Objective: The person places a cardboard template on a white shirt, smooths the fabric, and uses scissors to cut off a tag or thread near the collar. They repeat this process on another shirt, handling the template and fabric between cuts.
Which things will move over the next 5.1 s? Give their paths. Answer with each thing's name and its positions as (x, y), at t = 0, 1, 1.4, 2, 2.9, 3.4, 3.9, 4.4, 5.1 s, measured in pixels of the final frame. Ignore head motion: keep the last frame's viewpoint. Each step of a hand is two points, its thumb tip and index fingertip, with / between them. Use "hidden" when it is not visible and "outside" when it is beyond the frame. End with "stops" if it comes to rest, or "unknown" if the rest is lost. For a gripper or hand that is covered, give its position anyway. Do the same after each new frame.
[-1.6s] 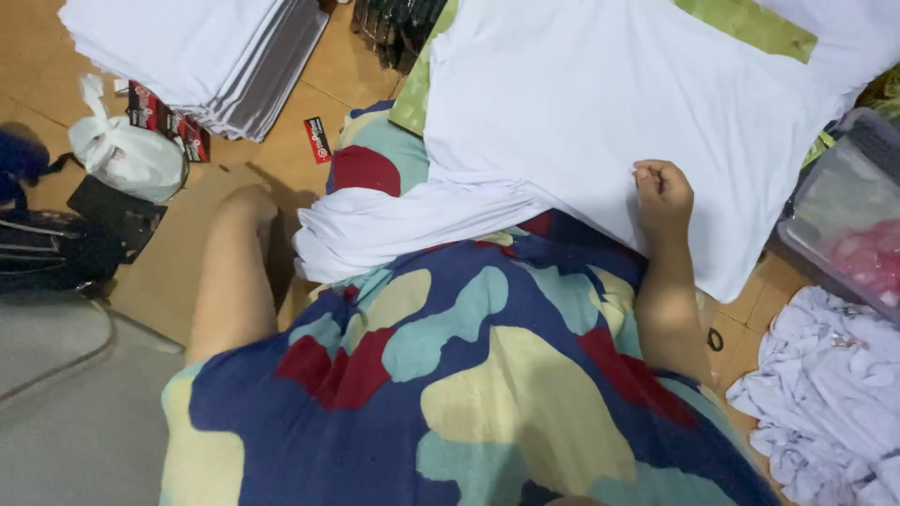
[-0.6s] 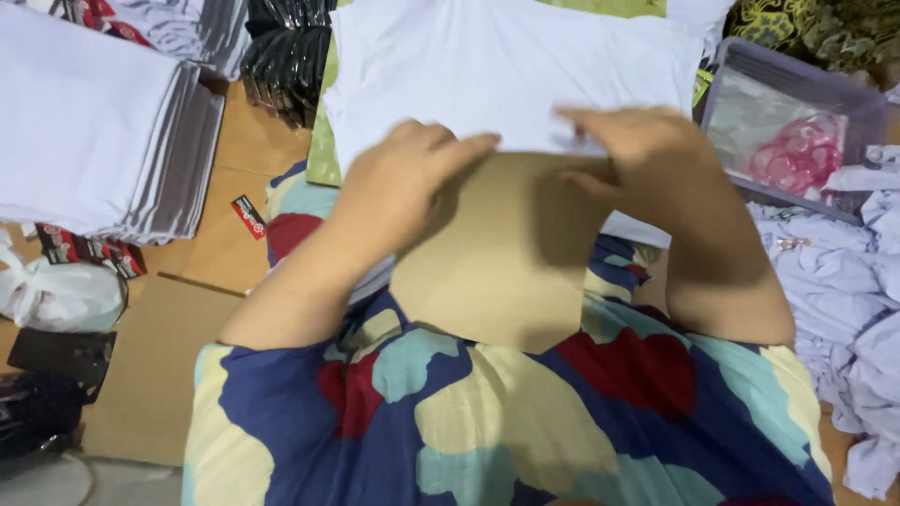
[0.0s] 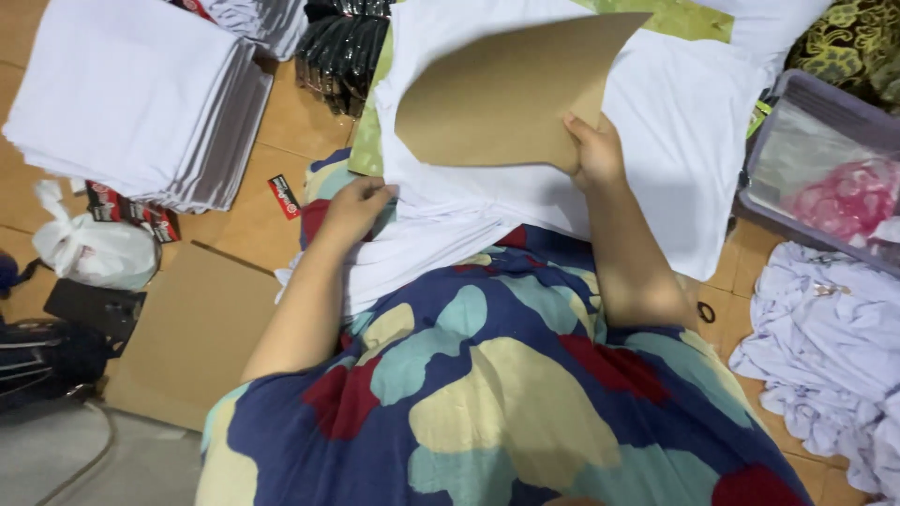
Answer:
brown cardboard template: (513, 96) (496, 90) (491, 86) (493, 85) (503, 70) stops
white long-sleeved shirt: (619, 126) (616, 127) (614, 130) (644, 135) (640, 115) (629, 111) (627, 81) stops
left hand: (394, 188)/(389, 185) (390, 167)/(393, 181) (416, 222)/(404, 208) (424, 217)/(420, 219) (391, 254)/(376, 256) (444, 50)/(445, 57) (445, 85)/(443, 51) (436, 72)/(433, 70) (455, 144)/(474, 122)
right hand: (562, 107)/(571, 97) (543, 132)/(591, 87) (541, 127)/(583, 81) (519, 153)/(511, 126) (651, 230)/(638, 217) (747, 218)/(747, 211) (738, 189)/(731, 197) (767, 186)/(757, 194) (715, 232)/(717, 215)

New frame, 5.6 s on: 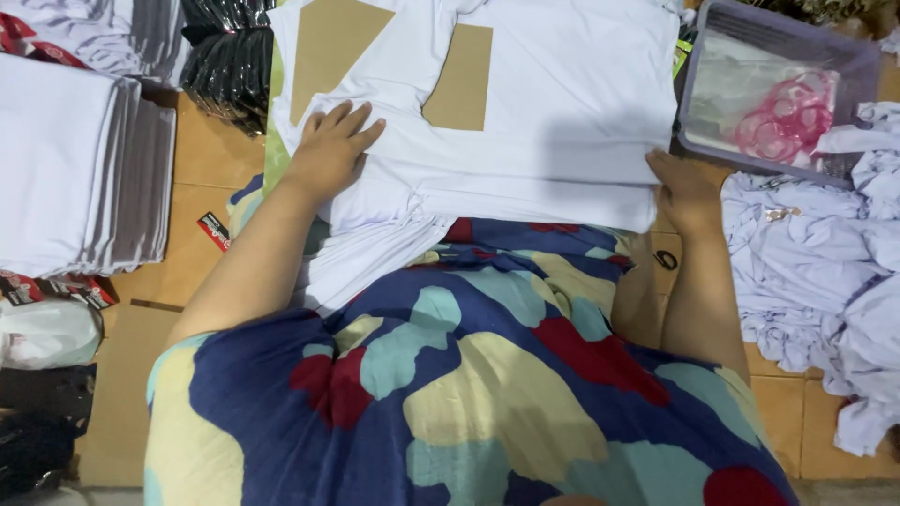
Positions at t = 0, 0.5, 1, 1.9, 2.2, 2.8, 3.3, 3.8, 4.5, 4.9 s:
white long-sleeved shirt: (495, 91) (489, 124) (484, 104) (477, 111) (488, 110) (491, 118) (490, 118) (488, 93) (493, 107) (486, 103)
left hand: (362, 155)/(382, 127) (390, 214)/(389, 176) (390, 147)/(364, 95) (361, 137)/(357, 129) (343, 139)/(350, 138) (366, 166)/(376, 149) (418, 185)/(409, 141) (343, 3)/outside outside (351, 104)/(352, 103)
right hand: (663, 185)/(651, 160) (690, 225)/(665, 181) (464, 142)/(450, 133) unknown

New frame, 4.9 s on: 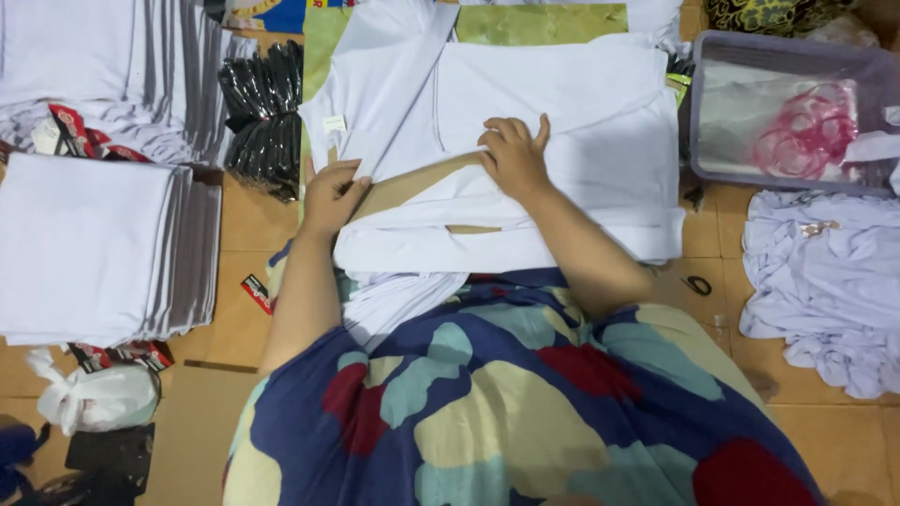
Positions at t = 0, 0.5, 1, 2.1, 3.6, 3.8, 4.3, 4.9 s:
white long-sleeved shirt: (492, 162) (494, 162) (493, 170) (480, 169) (512, 194) (517, 187) (544, 198) (541, 209)
left hand: (368, 177)/(368, 176) (367, 183)/(355, 196) (365, 183)/(356, 193) (368, 187)/(362, 177) (361, 190)/(367, 181) (370, 182)/(377, 157) (444, 184)/(449, 145) (522, 230)/(525, 178)
right hand: (482, 154)/(483, 146) (662, 146)/(660, 141) (712, 190)/(709, 189) (647, 121)/(652, 103) (697, 253)/(688, 231) (679, 190)/(676, 184) (683, 190)/(713, 164) (678, 247)/(710, 222)

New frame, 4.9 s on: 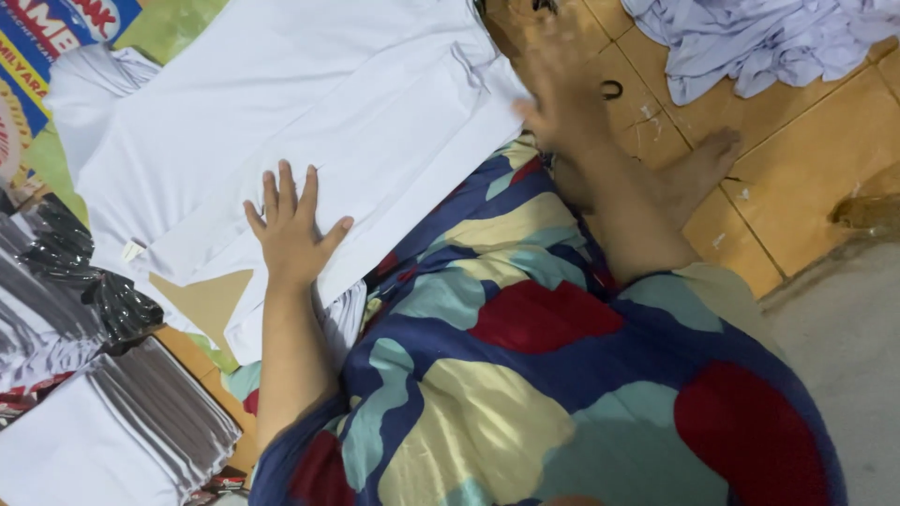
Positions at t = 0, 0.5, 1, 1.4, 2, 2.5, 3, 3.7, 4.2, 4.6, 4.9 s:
white long-sleeved shirt: (352, 183) (336, 180) stops
black-handled scissors: (605, 91) (581, 95) (578, 104) (586, 102) (615, 63) (492, 113) (486, 110) (495, 113) (507, 104) (504, 85) (472, 68)
left hand: (348, 219)/(311, 169) (431, 126)/(428, 104) (442, 94)/(446, 100) (436, 86)/(439, 105) (441, 89)/(441, 99) (440, 88)/(442, 102) (447, 92)/(452, 96) (451, 96)/(451, 95) (443, 92)/(449, 93) (442, 95)/(441, 93) (445, 100)/(441, 96)
right hand: (513, 104)/(524, 53) (577, 118)/(600, 90) (586, 111)/(594, 91) (597, 114)/(600, 98) (590, 79)/(628, 72) (504, 140)/(521, 121) (500, 137)/(516, 122) (508, 138)/(524, 129) (511, 133)/(529, 122) (486, 103)/(504, 85) (451, 83)/(462, 73)

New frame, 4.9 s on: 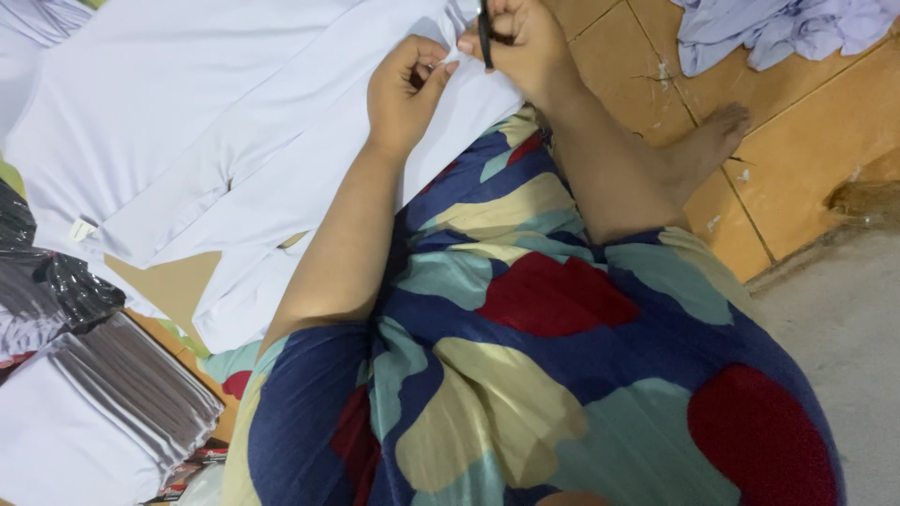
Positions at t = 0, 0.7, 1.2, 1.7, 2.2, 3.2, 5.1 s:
black-handled scissors: (484, 28) (502, 26) (519, 27) (508, 100) (505, 91) (507, 91) hidden
left hand: (450, 65)/(446, 61) (449, 70)/(456, 65) (440, 68)/(445, 69) (439, 73)/(447, 76) (440, 77)/(451, 85) (447, 81)/(455, 95) (458, 76)/(450, 56)
right hand: (457, 44)/(471, 33) (475, 41)/(489, 37) (503, 45)/(523, 40) (507, 131)/(541, 118) (505, 122)/(535, 111) (508, 123)/(538, 112) unknown

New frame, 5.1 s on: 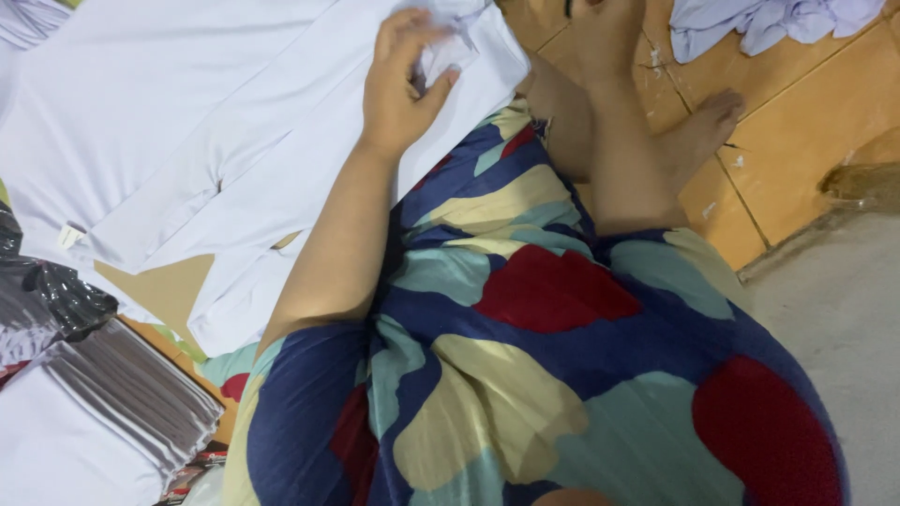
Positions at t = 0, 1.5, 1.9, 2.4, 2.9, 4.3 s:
white long-sleeved shirt: (315, 162) (319, 151) (313, 156) (259, 204) (236, 242) (222, 247)
left hand: (448, 68)/(439, 48) (473, 58)/outside (445, 41)/outside (272, 125)/(299, 101) (144, 285)/(165, 262) (321, 352)/(340, 311)

